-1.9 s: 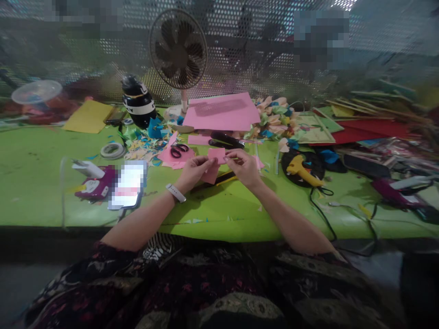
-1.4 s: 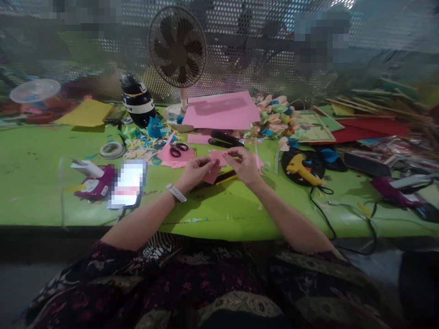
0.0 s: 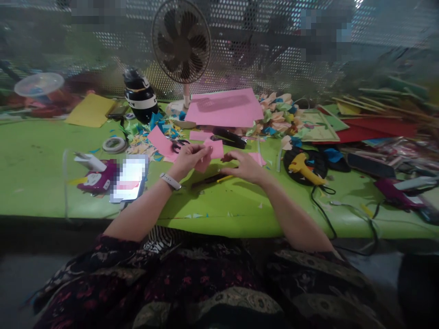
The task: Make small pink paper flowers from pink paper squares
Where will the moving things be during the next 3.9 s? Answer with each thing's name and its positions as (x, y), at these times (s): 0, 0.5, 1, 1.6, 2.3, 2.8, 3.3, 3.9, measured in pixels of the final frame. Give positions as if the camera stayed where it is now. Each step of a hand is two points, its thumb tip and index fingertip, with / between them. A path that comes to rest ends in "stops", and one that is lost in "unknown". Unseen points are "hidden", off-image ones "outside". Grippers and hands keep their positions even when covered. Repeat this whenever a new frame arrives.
small folded pink paper square: (215, 148) (204, 138) (201, 140) (202, 142) (204, 143) (204, 142) (230, 149) (255, 156)
small pink paper piece: (202, 164) (195, 157) (194, 158) (196, 161) (198, 163) (197, 162) hidden hidden
yellow and black utility knife: (215, 178) (234, 152) (241, 145) (237, 150) (235, 154) (218, 176) stops
left hand: (213, 148)/(208, 156) (202, 138)/(199, 145) (201, 139)/(197, 150) (203, 142)/(199, 151) stops
right hand: (218, 171)/(222, 166) (236, 158)/(234, 152) (242, 149)/(238, 141) (237, 153)/(232, 147) (233, 157)/(228, 150) (222, 177)/(220, 173) (259, 160)/(264, 164) (262, 162)/(265, 165)

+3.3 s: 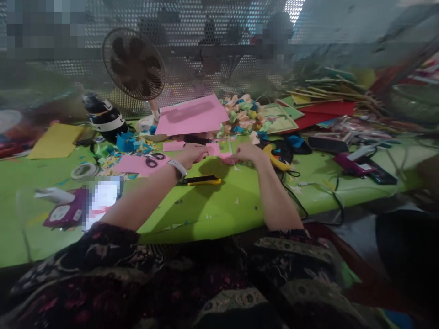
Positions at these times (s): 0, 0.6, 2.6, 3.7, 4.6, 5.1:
small folded pink paper square: (200, 154) (226, 155) stops
small pink paper piece: hidden hidden (213, 161) (188, 161) (190, 164) (188, 161)
right hand: (231, 158)/(237, 161) (235, 160)/(237, 162) (236, 148)/(233, 148) (187, 164)/(193, 153) (190, 159)/(194, 161) (188, 162)/(197, 165)

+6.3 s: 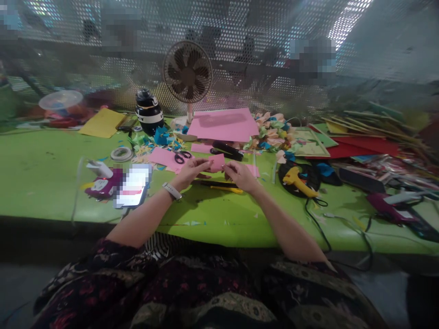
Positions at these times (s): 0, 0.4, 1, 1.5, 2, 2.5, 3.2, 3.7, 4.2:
small pink paper piece: (217, 163) (213, 161) (203, 154) stops
yellow and black utility knife: (222, 186) (222, 186) (219, 175) (234, 155) (234, 156) (232, 159) (230, 161) stops
left hand: (213, 163)/(212, 166) (213, 161)/(208, 167) (201, 152)/(197, 158) (197, 149)/(196, 153) (198, 149)/(196, 154) (200, 151)/(199, 156) stops
right hand: (220, 165)/(225, 173) (220, 168)/(221, 175) (224, 179)/(227, 177) (240, 159)/(241, 154) (239, 160)/(240, 155) (236, 163)/(236, 159) (234, 164)/(232, 159) (235, 164)/(231, 159) (231, 167)/(229, 162)

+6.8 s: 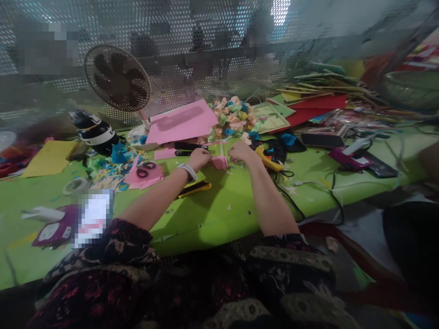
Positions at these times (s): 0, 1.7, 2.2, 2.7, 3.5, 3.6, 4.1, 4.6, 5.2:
pink paper rectangle: (135, 172) (135, 172) (135, 172) (135, 172) (133, 168) (131, 168) (129, 173) (145, 181) (149, 188)

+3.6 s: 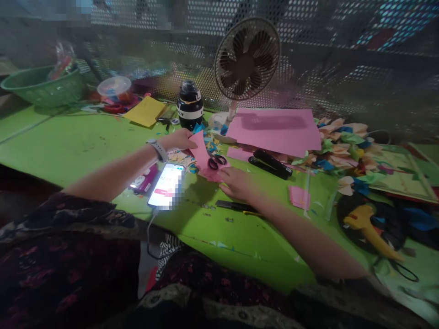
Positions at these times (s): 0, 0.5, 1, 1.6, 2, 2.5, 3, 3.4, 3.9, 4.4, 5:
pink paper rectangle: (200, 151) (197, 156) (211, 177) (211, 198) (247, 202) (273, 199) (273, 202) (271, 202) (266, 195) (259, 190) (271, 192)
left hand: (199, 151)/(196, 150) (197, 150)/(192, 150) (204, 180)/(203, 180) (210, 186)/(209, 173) (247, 189)/(243, 167) (267, 195)/(260, 184) (266, 196)/(258, 189) (264, 208)/(260, 196) (263, 204)/(256, 191) (261, 202)/(255, 188) (256, 198)/(251, 180)
right hand: (221, 185)/(215, 176) (223, 174)/(215, 157) (216, 180)/(216, 182) (214, 193)/(220, 188) (254, 190)/(255, 190) (276, 189)/(274, 196) (277, 191)/(274, 198) (276, 191)/(275, 198) (256, 201)/(257, 201) (255, 197)/(260, 201) (259, 202)/(260, 199)

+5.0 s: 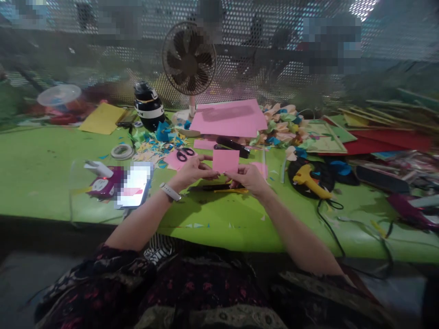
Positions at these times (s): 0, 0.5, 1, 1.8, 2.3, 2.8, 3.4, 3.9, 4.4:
pink paper rectangle: (226, 162) (202, 171) (161, 183) (169, 174) (178, 171) hidden hidden hidden hidden
black-handled scissors: (185, 154) (185, 154) (185, 154) (185, 154) (185, 154) (185, 154) (189, 151) (190, 146) (190, 145)
left hand: (220, 175)/(216, 161) (197, 177)/(194, 167) (157, 179)/(155, 168) (164, 174)/(165, 173) (183, 163)/(178, 161) (183, 166)/(178, 166) (181, 166)/(180, 165) (178, 166)/(180, 166) (174, 156)/(176, 153)
right hand: (222, 176)/(226, 176) (226, 171)/(231, 172) (219, 176)/(224, 177) (219, 178)/(222, 180) (220, 178)/(222, 181) (198, 160)/(198, 162) (192, 155)/(191, 147) (198, 147)/(194, 143) (195, 160)/(194, 161)

